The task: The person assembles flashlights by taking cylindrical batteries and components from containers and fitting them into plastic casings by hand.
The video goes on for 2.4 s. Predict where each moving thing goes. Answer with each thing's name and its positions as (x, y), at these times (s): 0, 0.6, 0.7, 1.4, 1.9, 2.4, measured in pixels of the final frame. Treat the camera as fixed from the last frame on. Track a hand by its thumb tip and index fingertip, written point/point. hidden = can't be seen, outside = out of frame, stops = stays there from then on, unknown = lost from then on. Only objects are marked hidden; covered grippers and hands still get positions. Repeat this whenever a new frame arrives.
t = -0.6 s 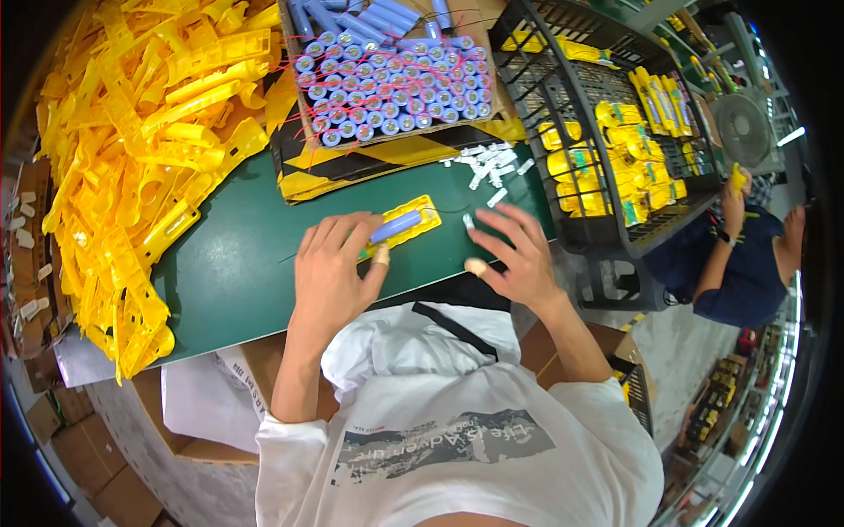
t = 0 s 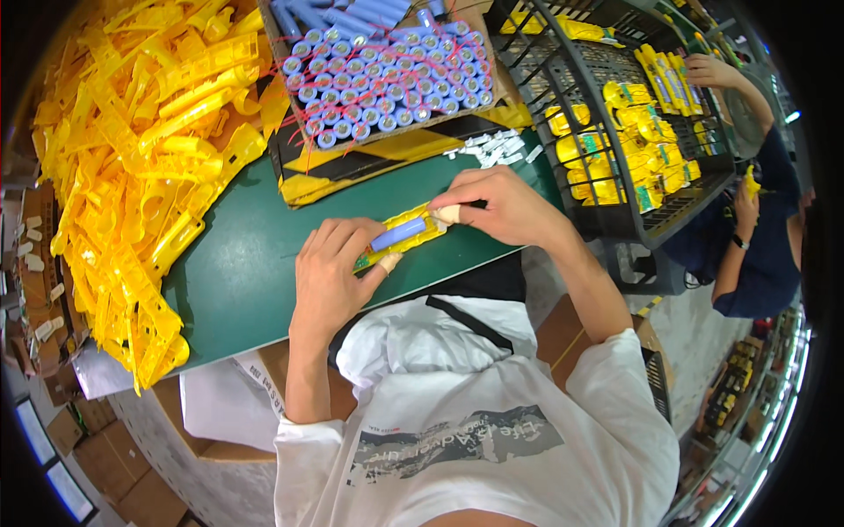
yellow flashlight casing with purple battery: (400, 235) (383, 237) (384, 235) (370, 236) (371, 251) (387, 249)
small white plastic component: (437, 215) (415, 213) (418, 214) hidden hidden hidden
left hand: (389, 259)/(380, 233) (377, 257)/(369, 237) (375, 257)/(367, 236) (364, 261)/(354, 235) (368, 277)/(350, 247) (372, 274)/(364, 237)
right hand: (451, 216)/(436, 205) (419, 220)/(412, 210) (420, 220)/(413, 210) (400, 230)/(404, 222) (402, 260)/(406, 240) (426, 258)/(431, 241)

